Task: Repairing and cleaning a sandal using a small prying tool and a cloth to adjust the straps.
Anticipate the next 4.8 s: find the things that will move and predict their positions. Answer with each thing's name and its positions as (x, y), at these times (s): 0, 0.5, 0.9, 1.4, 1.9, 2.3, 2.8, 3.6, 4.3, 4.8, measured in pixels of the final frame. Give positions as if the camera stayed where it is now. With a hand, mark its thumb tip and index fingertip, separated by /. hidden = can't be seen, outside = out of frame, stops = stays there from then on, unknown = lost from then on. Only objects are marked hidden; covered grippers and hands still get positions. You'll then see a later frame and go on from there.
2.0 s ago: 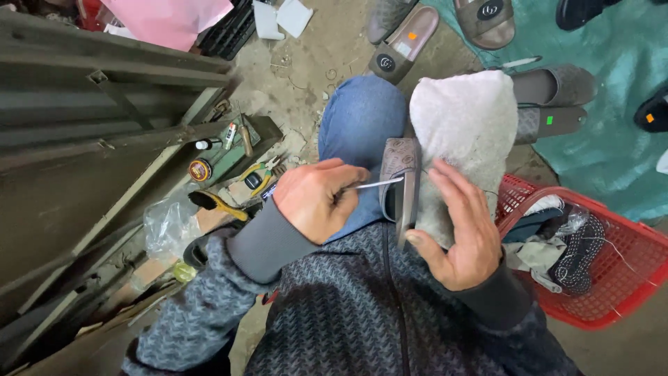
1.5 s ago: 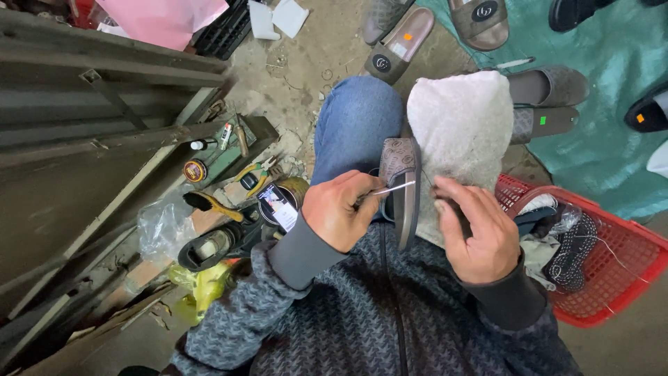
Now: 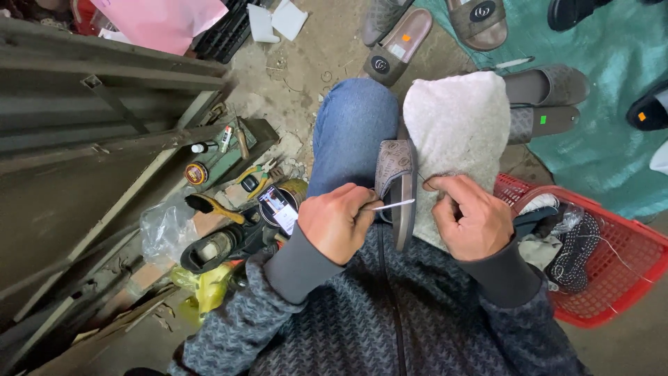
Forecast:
gray patterned slide sandal: (398, 188) (398, 188) (398, 188) (398, 188) (416, 187) (436, 195) (452, 187) (452, 187) (411, 183) (416, 179)
stitching awl: (376, 208) (375, 201) (375, 212) (379, 219) (409, 218) (406, 196) (440, 200) (441, 202) (419, 186) (410, 182)
thin dark thread: (424, 183) (495, 181) (456, 168) stops
left hand: (376, 205)/(376, 198) (398, 208)/(389, 217) (394, 220)/(388, 229) (397, 219)/(405, 215) (419, 220)/(422, 213) (424, 204)/(423, 194) (416, 222)/(439, 192) (422, 228)/(449, 193) (387, 206)/(415, 184) (414, 196)/(444, 178)
right hand: (450, 193)/(429, 186) (597, 204)/(570, 192) (448, 193)/(469, 157) (428, 248)/(444, 188) (433, 246)/(464, 253) (453, 225)/(463, 239) (489, 213)/(469, 206) (487, 217)/(493, 238) (415, 223)/(440, 195) (427, 215)/(450, 191)

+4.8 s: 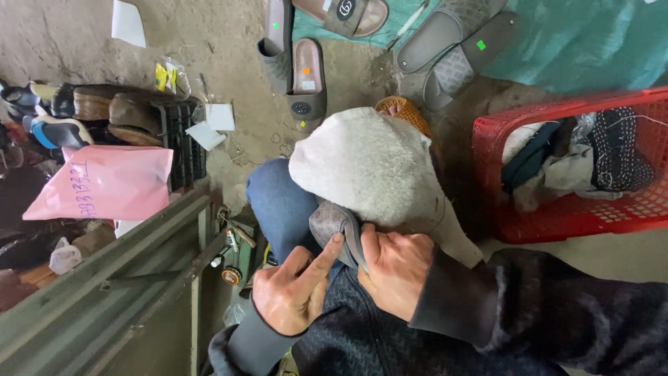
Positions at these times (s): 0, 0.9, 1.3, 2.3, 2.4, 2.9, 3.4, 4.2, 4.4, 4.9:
gray patterned slide sandal: (338, 232) (320, 260) (323, 256) (331, 230) (336, 228) (337, 234) (337, 234) (332, 226) (325, 216) (337, 237)
stitching awl: (311, 260) (286, 267) (292, 264) (298, 246) (299, 244) (262, 286) (264, 292) (275, 286) (274, 286) (262, 293)
thin dark thread: (418, 151) (418, 151) (417, 158) (413, 172) (415, 170) (399, 181) (357, 203) (363, 197) (368, 199) (385, 188)
left hand: (322, 270)/(335, 241) (283, 273)/(289, 268) (289, 271)/(288, 274) (295, 254)/(285, 249) (300, 253)/(287, 250) (287, 287)/(254, 298) (285, 291)/(258, 308) (283, 286)/(275, 297) (283, 286)/(270, 300) (276, 298)/(269, 275)
right hand: (360, 262)/(367, 230) (329, 238)/(327, 225) (343, 267)/(322, 234) (344, 236)/(321, 222) (343, 229)/(325, 225) (323, 246)/(307, 238) (372, 283)/(363, 289) (290, 293)/(284, 278) (278, 276)/(276, 279) (283, 282)/(283, 285)

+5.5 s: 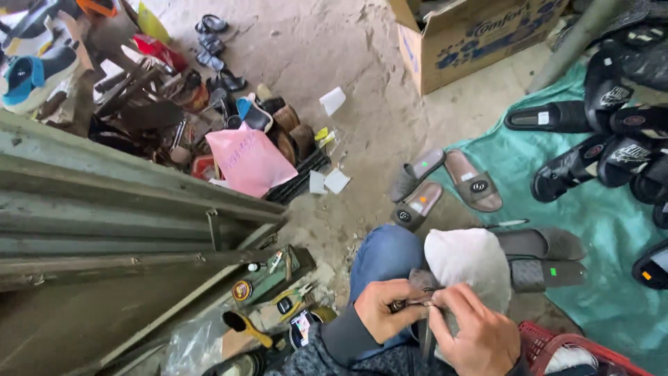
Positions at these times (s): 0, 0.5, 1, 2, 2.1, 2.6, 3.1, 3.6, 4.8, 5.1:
gray patterned slide sandal: (424, 298) (420, 305) (417, 309) (437, 318) (438, 319) (435, 316) (439, 316) (450, 321) (447, 317) (451, 321)
stitching awl: (405, 303) (387, 299) (397, 309) (440, 295) (441, 296) (430, 301) (397, 294) (405, 297) (411, 308) (421, 310)
thin dark thread: hidden hidden hidden hidden hidden hidden (467, 310) (517, 322) hidden hidden
left hand: (420, 309)/(429, 292) (401, 300)/(388, 321) (400, 313)/(376, 327) (422, 276)/(424, 287) (424, 275)/(427, 285) (423, 290)/(425, 288) (411, 293)/(408, 296) (421, 300)/(428, 303) (426, 303)/(429, 298) (433, 304)/(435, 302)
right hand: (434, 305)/(436, 305) (406, 358)/(423, 296) (399, 365)/(425, 303) (417, 357)/(453, 302) (419, 358)/(454, 302) (413, 360)/(444, 284) (469, 329)/(473, 319) (570, 332)/(581, 352) (433, 359)/(457, 299) (441, 351)/(478, 354)

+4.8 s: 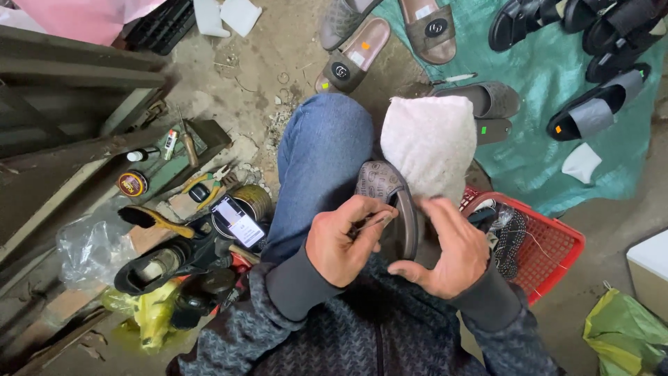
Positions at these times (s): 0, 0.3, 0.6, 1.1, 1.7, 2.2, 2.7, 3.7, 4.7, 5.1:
gray patterned slide sandal: (391, 204) (396, 205) (399, 210) (397, 221) (415, 214) (424, 215) (427, 213) (437, 217) (473, 206) (436, 213)
stitching awl: (365, 225) (375, 222) (376, 221) (374, 258) (395, 228) (416, 217) (428, 184) hidden (395, 202) (373, 202)
left hand: (385, 217)/(389, 210) (392, 214)/(393, 210) (392, 216)/(391, 210) (402, 265)/(391, 228) (380, 258)/(392, 219) (385, 248)/(411, 215) (392, 208)/(399, 200) (409, 209)/(411, 208) (383, 215)/(390, 201) (370, 208)/(366, 204)
right hand: (387, 273)/(416, 197) (397, 263)/(432, 254) (405, 253)/(432, 260) (394, 284)/(416, 265) (434, 245)/(437, 262) (456, 247)/(447, 273) (466, 231)/(480, 255) (453, 224)/(439, 215) (402, 260)/(430, 207) (490, 208)/(495, 198)

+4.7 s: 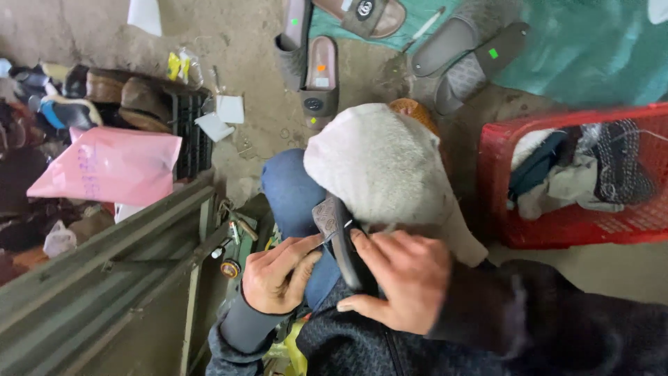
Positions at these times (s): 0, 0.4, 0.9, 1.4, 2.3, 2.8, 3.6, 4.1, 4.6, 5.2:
gray patterned slide sandal: (340, 238) (321, 254) (312, 262) (316, 257) (308, 276) (317, 261) (332, 253) (338, 243) (336, 240) (337, 236)
stitching awl: (324, 240) (305, 250) (308, 250) (308, 250) (285, 287) (290, 284) (297, 269) (304, 299) (320, 279) (317, 257)
thin dark thread: hidden (374, 213) (354, 220) (334, 227) (322, 249) (316, 260) (338, 252) (340, 251) (348, 271) (346, 267)
left hand: (314, 259)/(318, 242) (300, 259)/(303, 252) (314, 257)/(308, 251) (322, 260)/(301, 267) (301, 290)/(279, 306) (304, 285)/(287, 301) (311, 266)/(317, 268) (333, 289)/(341, 289) (352, 274)/(351, 288) (349, 255)/(354, 253)
right hand: (340, 295)/(354, 230) (407, 206)/(406, 194) (374, 262)/(358, 269) (348, 234)/(327, 214) (393, 288)/(381, 302) (336, 271)/(325, 256) (345, 252)/(343, 252) (350, 251)/(349, 250) (352, 265)/(350, 272) (339, 278)/(336, 279)

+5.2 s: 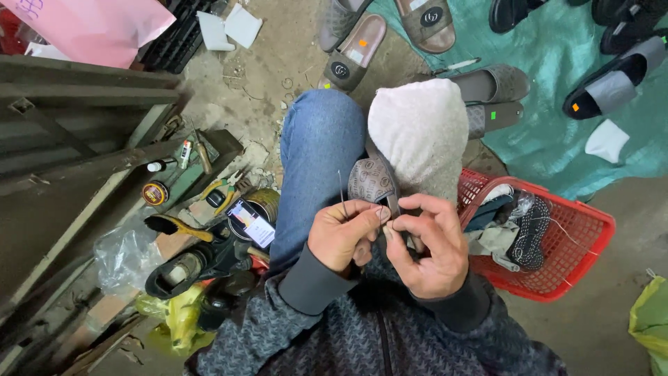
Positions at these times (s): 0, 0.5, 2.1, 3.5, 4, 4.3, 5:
gray patterned slide sandal: (376, 191) (379, 203) (391, 205) hidden hidden hidden (476, 147)
stitching awl: (343, 204) (349, 223) (327, 242) hidden hidden hidden hidden
white lighter: (185, 154) (185, 154) (185, 154) (185, 154) (185, 154) (185, 154) (169, 143)
left hand: (382, 213)/(384, 213) (375, 216)/(365, 225) (345, 227)/(365, 220) (260, 163)/(256, 166) (277, 175)/(271, 178) (276, 175)/(270, 185) (178, 159)/(169, 167)
right hand: (394, 223)/(394, 223) (455, 223)/(479, 257) (405, 246)/(421, 238) unknown

